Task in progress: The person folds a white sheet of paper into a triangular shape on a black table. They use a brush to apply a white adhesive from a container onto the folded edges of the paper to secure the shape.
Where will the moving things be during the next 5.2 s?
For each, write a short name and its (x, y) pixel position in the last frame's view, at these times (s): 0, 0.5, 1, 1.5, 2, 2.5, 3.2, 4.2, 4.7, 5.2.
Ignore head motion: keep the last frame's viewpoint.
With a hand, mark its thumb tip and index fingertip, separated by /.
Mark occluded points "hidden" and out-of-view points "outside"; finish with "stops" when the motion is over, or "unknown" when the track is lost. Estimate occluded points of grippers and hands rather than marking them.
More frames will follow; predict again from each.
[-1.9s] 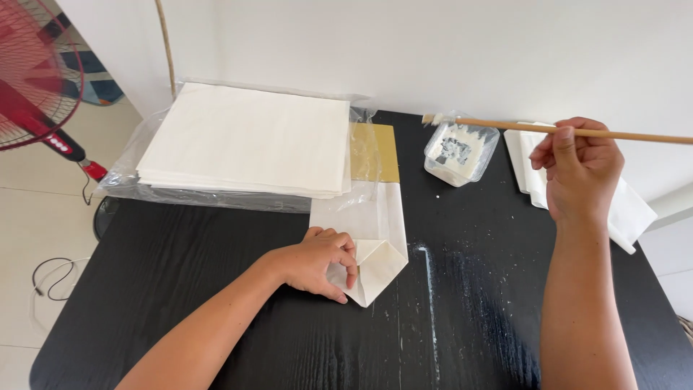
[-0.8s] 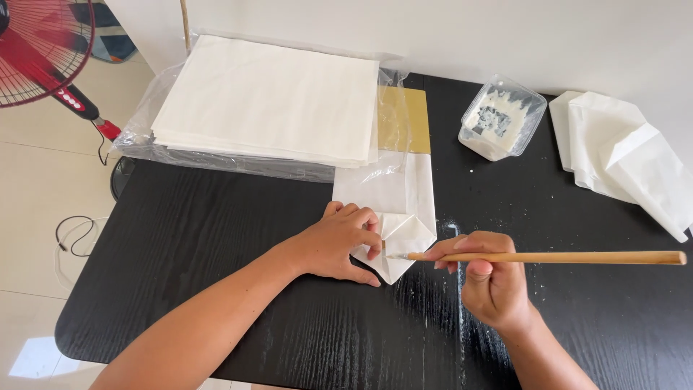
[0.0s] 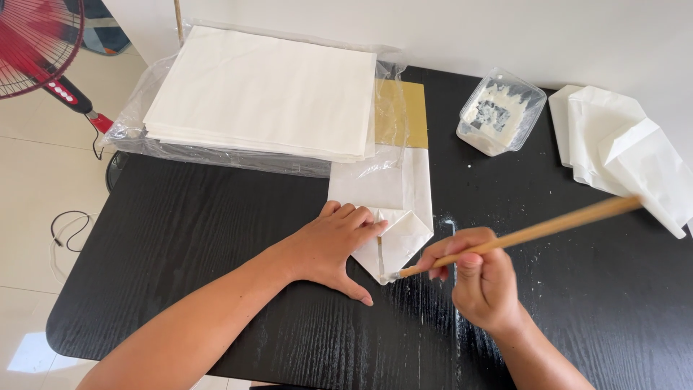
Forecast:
long wooden glue brush: (511, 239) (504, 277) (543, 259) (485, 233) (481, 237) (489, 240) (479, 228) (489, 239) (499, 230) (507, 216)
right hand: (468, 256)/(452, 253) (448, 280)/(436, 265) (496, 268)/(477, 261) (453, 250)/(441, 256) (443, 251)/(431, 260) (446, 250)/(436, 255) (450, 245)/(439, 255) (446, 251)/(437, 254) (456, 240)/(445, 244) (477, 227)/(455, 234)

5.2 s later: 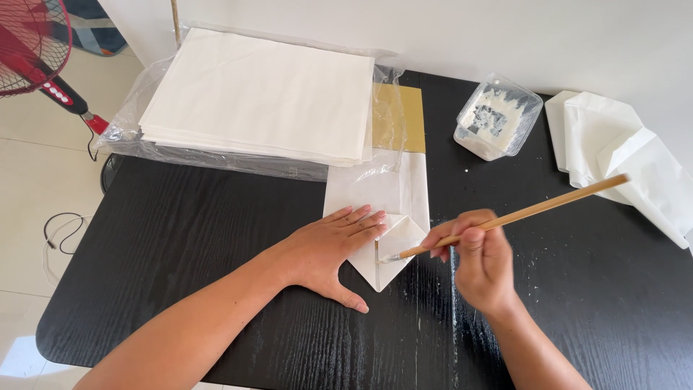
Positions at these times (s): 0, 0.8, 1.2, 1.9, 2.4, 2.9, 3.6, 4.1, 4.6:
long wooden glue brush: (504, 220) (525, 220) (500, 223) (572, 226) (674, 123) (596, 120) (577, 121) (623, 110) (565, 149)
left hand: (365, 319)/(382, 230) (368, 316)/(383, 229) (370, 314)/(382, 231) (370, 278)/(394, 229) (365, 270)/(381, 215) (367, 274)/(381, 219) (368, 281)/(384, 229) (369, 284)/(383, 230) (367, 290)/(381, 208)
right hand: (474, 231)/(452, 237) (497, 235)/(471, 241) (478, 236)/(452, 246) (568, 230)/(536, 224) (639, 111)/(647, 115) (562, 111)/(570, 116) (549, 114)/(553, 116) (596, 91)/(597, 102) (492, 178)/(489, 149)

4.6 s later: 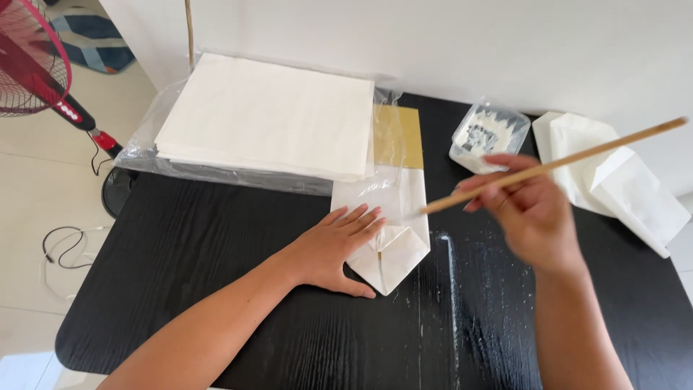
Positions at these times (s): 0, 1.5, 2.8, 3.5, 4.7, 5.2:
long wooden glue brush: (550, 166) (517, 238) (528, 237) (503, 235) (499, 232) (506, 229)
right hand: (486, 192)/(484, 166) (456, 257)/(458, 251) (465, 260)/(465, 255) (458, 262)/(453, 256) (457, 256)/(453, 252) (463, 254)/(460, 249)

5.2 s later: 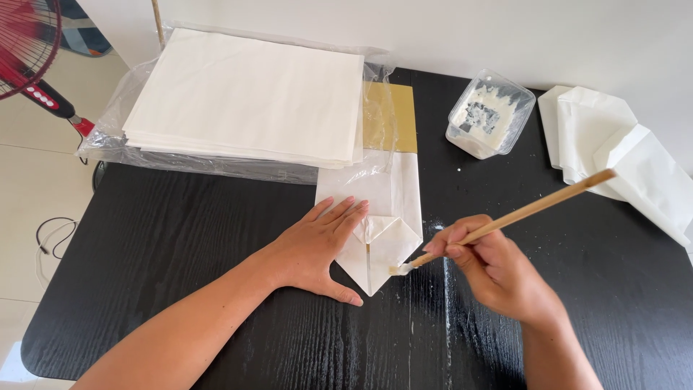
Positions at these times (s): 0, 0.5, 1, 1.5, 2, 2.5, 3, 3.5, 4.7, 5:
long wooden glue brush: (502, 222) (504, 233) (540, 235) (533, 238) (499, 238) (498, 228) (504, 227) (483, 224) (481, 226) (488, 223)
right hand: (455, 249)/(452, 245) (432, 253)/(452, 245) (446, 250)/(472, 247) (446, 251)/(472, 248) (429, 255)/(447, 251) (433, 248)/(428, 240) (441, 243)/(428, 245) (433, 245)/(425, 251) (431, 247)/(420, 253) (439, 245)/(421, 249)

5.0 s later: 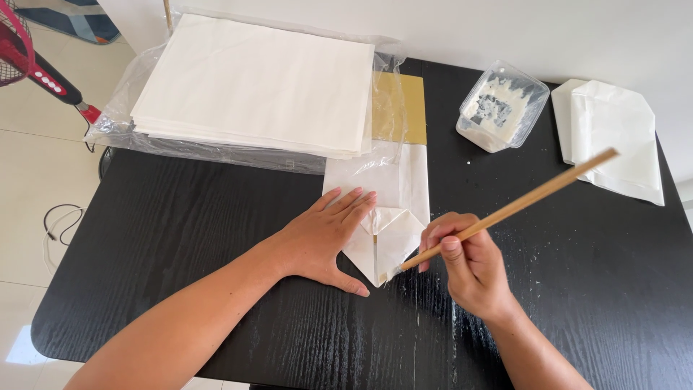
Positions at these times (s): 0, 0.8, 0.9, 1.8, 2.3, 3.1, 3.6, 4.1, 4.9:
long wooden glue brush: (499, 216) (516, 211) (501, 212) (510, 211) (510, 218) (505, 205) (507, 201) (538, 206) (532, 223)
right hand: (449, 237)/(430, 241) (469, 229)/(449, 229) (460, 228)/(439, 229) (462, 228)/(445, 228) (461, 230)/(445, 228) (462, 220)/(447, 221) (464, 220)/(450, 223) (481, 221)/(464, 218) (461, 236)/(459, 239)

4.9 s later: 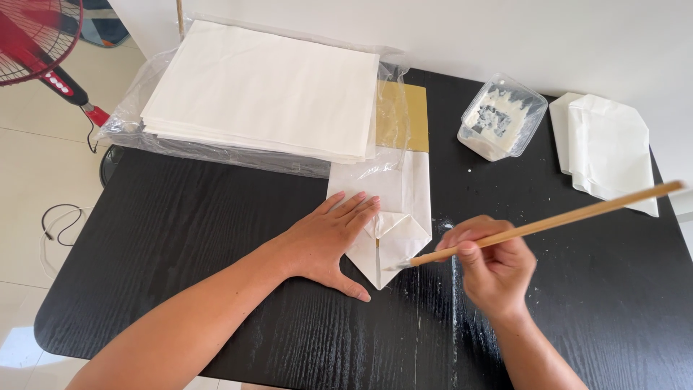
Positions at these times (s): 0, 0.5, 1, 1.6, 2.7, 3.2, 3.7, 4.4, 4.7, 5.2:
long wooden glue brush: (533, 227) (653, 110) (602, 87) (587, 87) (616, 70) (513, 132) (506, 215) (499, 268) (528, 273) (512, 262)
left hand: (371, 307)/(377, 211) (367, 298)/(382, 212) (371, 292)/(379, 204) (367, 293)/(376, 205) (373, 297)/(381, 209) (366, 298)/(371, 209) (363, 290)/(374, 203) (360, 299)/(374, 203) stops
right hand: (464, 239)/(461, 242) (598, 101)/(605, 100) (567, 87)/(565, 89) (560, 88)/(555, 87) (609, 57)/(592, 66) (463, 164)/(458, 162) (464, 234)/(435, 221) (428, 271)/(417, 257) (439, 266)/(414, 263) (433, 258)/(408, 258)

